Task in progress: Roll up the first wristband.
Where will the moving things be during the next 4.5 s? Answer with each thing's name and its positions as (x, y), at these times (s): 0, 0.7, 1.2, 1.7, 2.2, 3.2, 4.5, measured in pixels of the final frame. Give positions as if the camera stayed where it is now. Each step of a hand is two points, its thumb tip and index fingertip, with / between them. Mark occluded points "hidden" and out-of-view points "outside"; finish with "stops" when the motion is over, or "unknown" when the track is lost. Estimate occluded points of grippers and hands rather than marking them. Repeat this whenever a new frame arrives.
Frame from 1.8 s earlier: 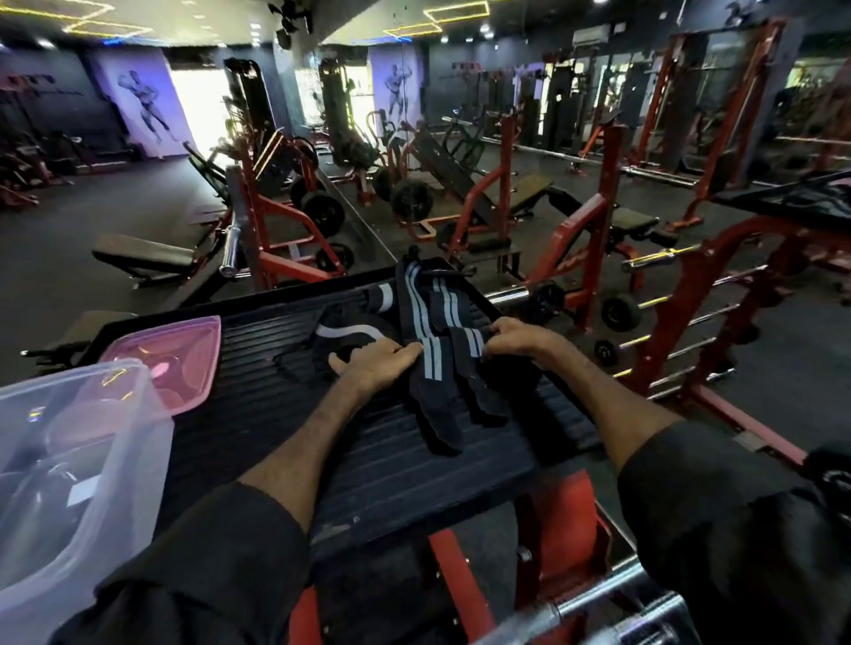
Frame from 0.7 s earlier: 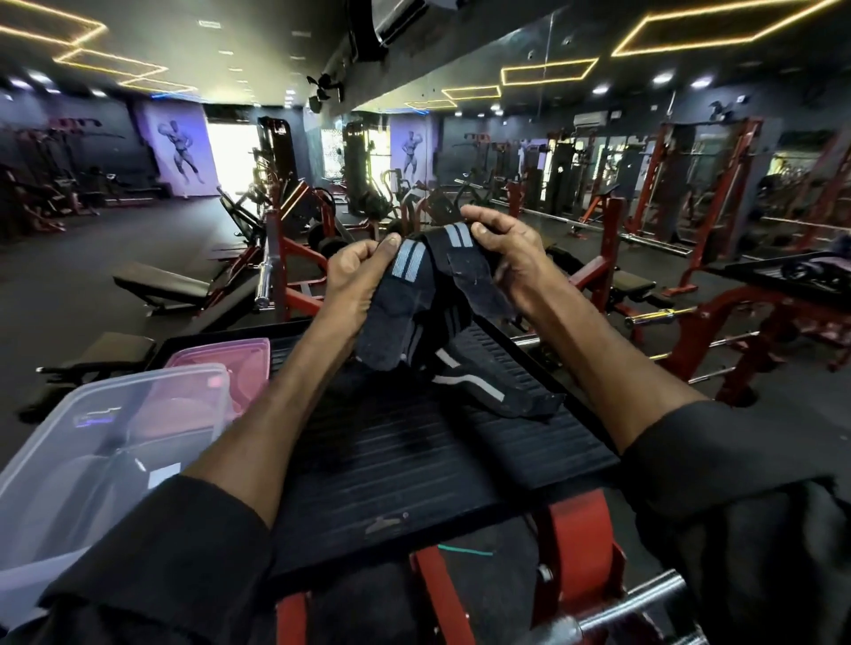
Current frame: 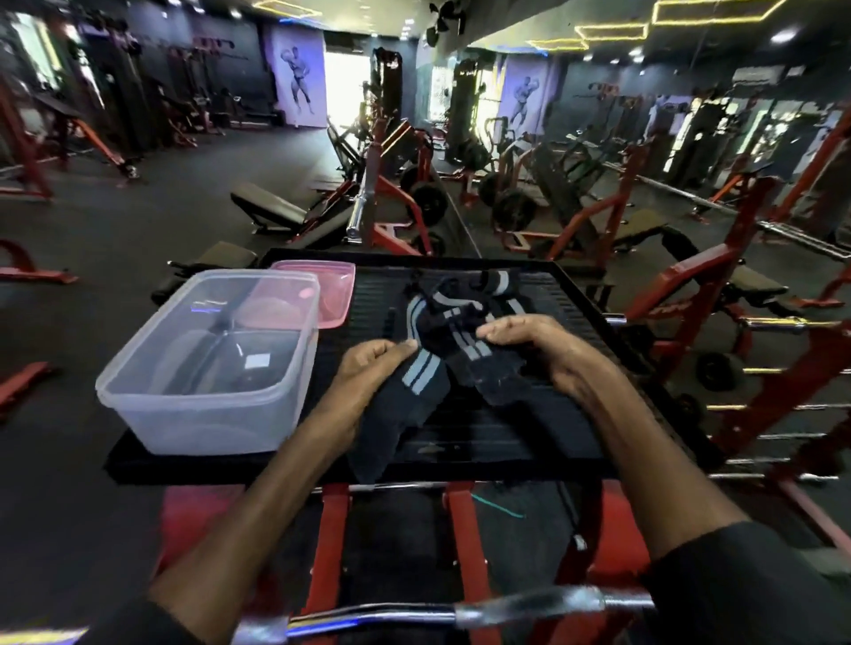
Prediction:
black wristband with two grey stripes: (476, 348) (487, 399) (481, 393) (477, 412) (483, 412) stops
black wristband with two grey stripes: (416, 372) (407, 402) (408, 410) stops
left hand: (416, 343)/(409, 371) (417, 379)/(389, 379) (463, 315)/(460, 307) (462, 333)/(463, 324) (464, 329)/(471, 316) (468, 338)/(469, 314) (471, 347)/(472, 321)
right hand: (490, 340)/(477, 335) (506, 331)/(501, 335) (489, 317)/(479, 315) (480, 333)/(476, 325) (479, 315)/(474, 320) (489, 336)/(478, 317) (486, 317)/(481, 315)

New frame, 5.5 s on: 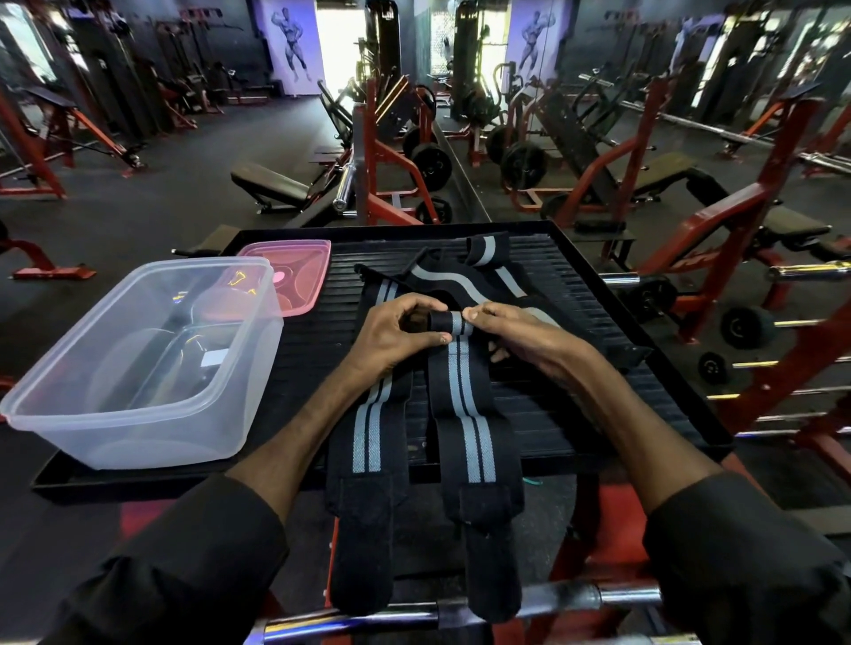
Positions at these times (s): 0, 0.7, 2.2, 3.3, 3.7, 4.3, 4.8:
black wristband with two grey stripes: (464, 399) (467, 386) (462, 352) (462, 343) (463, 335) (465, 331) (466, 321)
left hand: (448, 342)/(444, 311) (453, 351)/(451, 316) (468, 311)/(460, 289) (452, 323)/(452, 306) (456, 351)/(451, 309) (453, 314)/(459, 314) (458, 344)/(453, 306)
right hand: (464, 312)/(458, 322) (468, 329)/(458, 309) (462, 307)/(461, 308) (472, 316)/(466, 308) (480, 323)/(465, 296) (470, 336)/(466, 305) (479, 317)/(465, 298)

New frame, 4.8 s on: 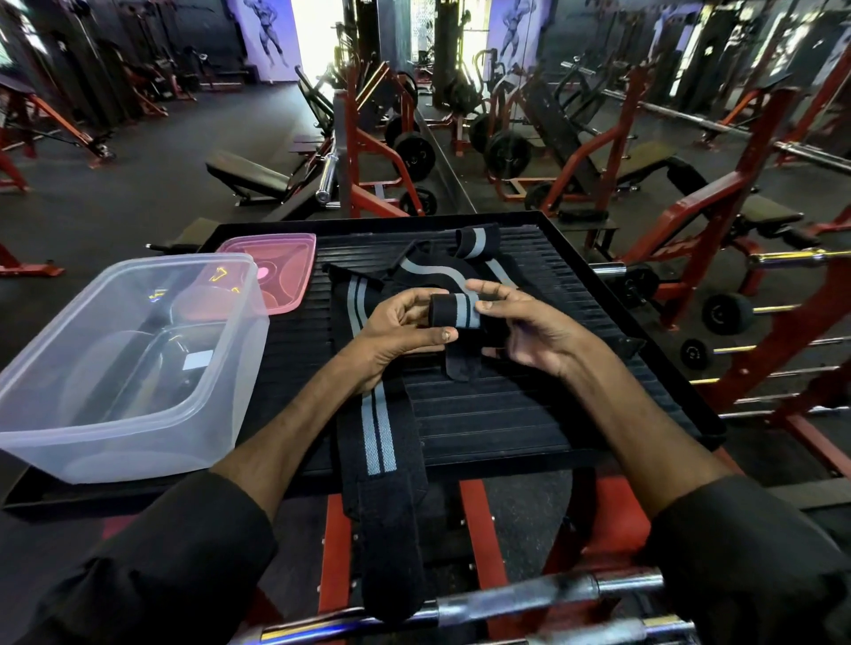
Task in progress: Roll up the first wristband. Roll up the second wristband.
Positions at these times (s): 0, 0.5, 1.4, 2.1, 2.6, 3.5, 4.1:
black wristband with two grey stripes: (460, 317) (464, 317) (466, 315) (499, 313) (483, 311) stops
black wristband with two grey stripes: (375, 408) (375, 408) (375, 408) (375, 408) (375, 403) (375, 380) (386, 394)
left hand: (452, 340)/(446, 302) (456, 340)/(454, 308) (454, 354)/(448, 291) (384, 309)/(380, 278) (347, 298)/(344, 272) (333, 306)/(322, 291) (377, 307)/(390, 303)
right hand: (474, 313)/(458, 293) (473, 333)/(462, 294) (465, 329)/(459, 305) (488, 328)/(490, 282) (419, 283)/(413, 258) (361, 298)/(352, 283) (405, 273)/(395, 261)

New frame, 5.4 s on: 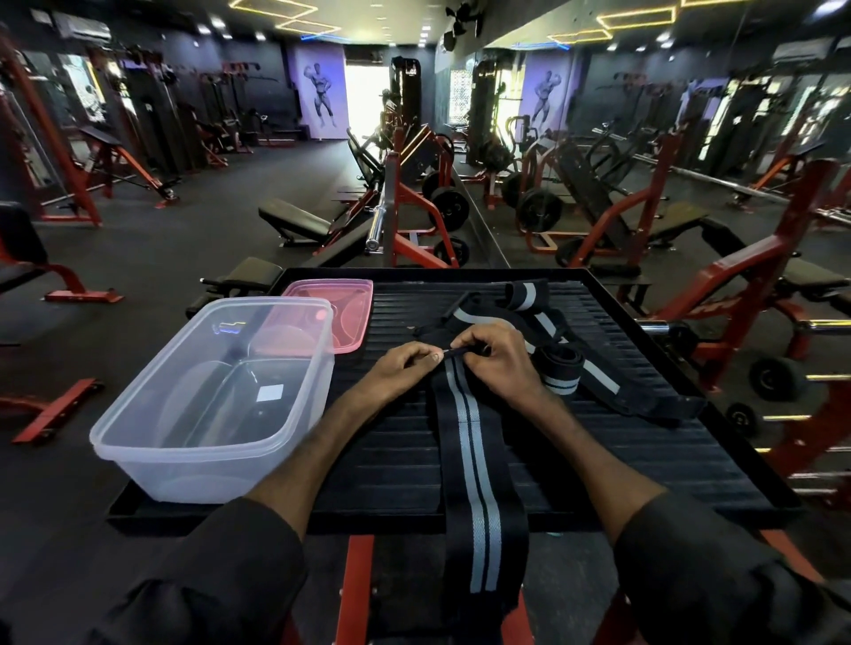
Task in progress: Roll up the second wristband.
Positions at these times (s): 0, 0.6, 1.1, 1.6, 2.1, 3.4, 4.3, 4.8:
left hand: (438, 357)/(443, 357) (437, 352)/(436, 337) (439, 362)/(438, 340) (439, 365)/(436, 343) (447, 370)/(450, 358) (454, 397)/(451, 367) (449, 371)/(454, 369) (453, 415)/(448, 382)
right hand: (472, 353)/(456, 348) (458, 335)/(451, 330) (459, 349)/(452, 339) (454, 346)/(446, 343) (463, 367)/(457, 351) (470, 371)/(458, 354) (465, 368)/(459, 362) (470, 383)/(462, 367)

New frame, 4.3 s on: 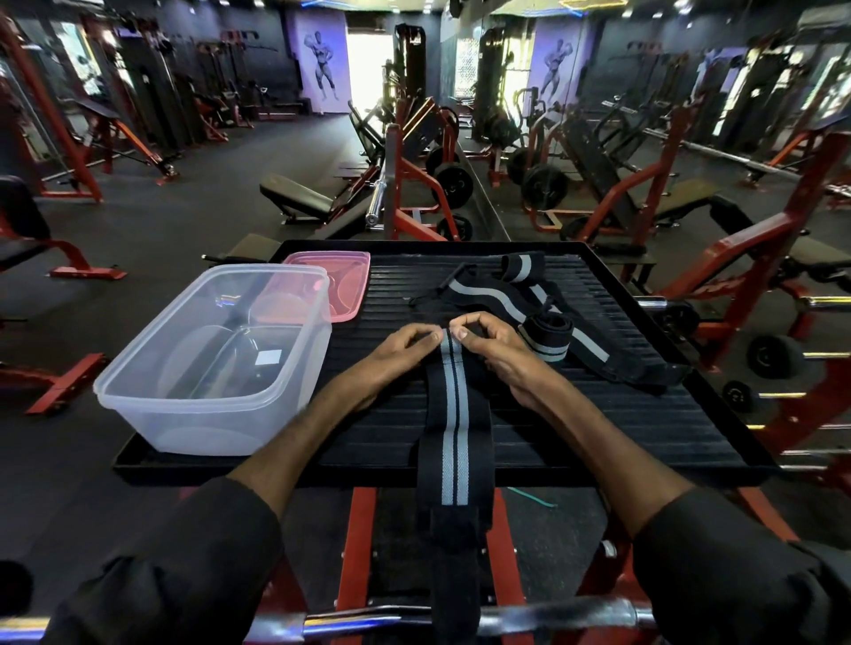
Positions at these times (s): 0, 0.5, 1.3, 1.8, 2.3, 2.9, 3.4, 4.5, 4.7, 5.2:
black wristband with two grey stripes: (455, 412) (455, 415) (461, 407) (453, 380) (450, 384) (460, 386) (457, 369) (455, 360) (456, 357) (449, 344)
left hand: (440, 336)/(445, 335) (443, 379)/(439, 347) (443, 385)/(445, 365) (443, 376)/(436, 338) (449, 358)/(438, 319) (448, 393)/(444, 361) (447, 379)/(442, 334) (450, 380)/(439, 336) (447, 372)/(442, 328) (443, 361)/(438, 330)
right hand: (455, 333)/(451, 329) (460, 348)/(453, 333) (469, 381)/(453, 349) (459, 338)/(450, 342) (454, 325)/(445, 336) (468, 377)/(453, 347) (460, 345)/(455, 346) (460, 337)/(452, 345) (463, 331)/(457, 336) (460, 358)/(454, 316)

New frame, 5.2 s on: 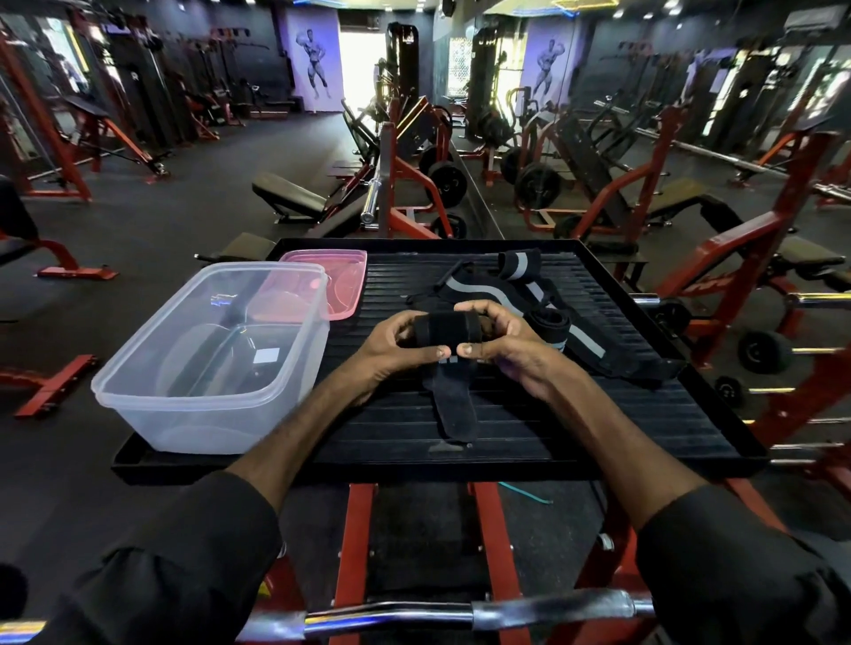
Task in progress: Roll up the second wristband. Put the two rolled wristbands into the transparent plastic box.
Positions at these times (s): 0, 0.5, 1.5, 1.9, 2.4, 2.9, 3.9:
black wristband with two grey stripes: (548, 328) (548, 328) (548, 328) (548, 328) (548, 328) (548, 328) (532, 334)
black wristband with two grey stripes: (448, 340) (445, 340) (448, 340) (451, 341) (455, 363) (452, 363) (451, 346)
left hand: (442, 357)/(436, 327) (442, 361)/(438, 318) (444, 366)/(444, 332) (446, 374)/(445, 318) (453, 388)/(459, 333) (432, 353)/(417, 312) (460, 365)/(439, 328)
right hand: (458, 355)/(453, 313) (454, 331)/(449, 325) (458, 356)/(455, 320) (464, 349)/(451, 315) (464, 393)/(453, 355) (464, 395)/(453, 341) (507, 346)/(526, 313)

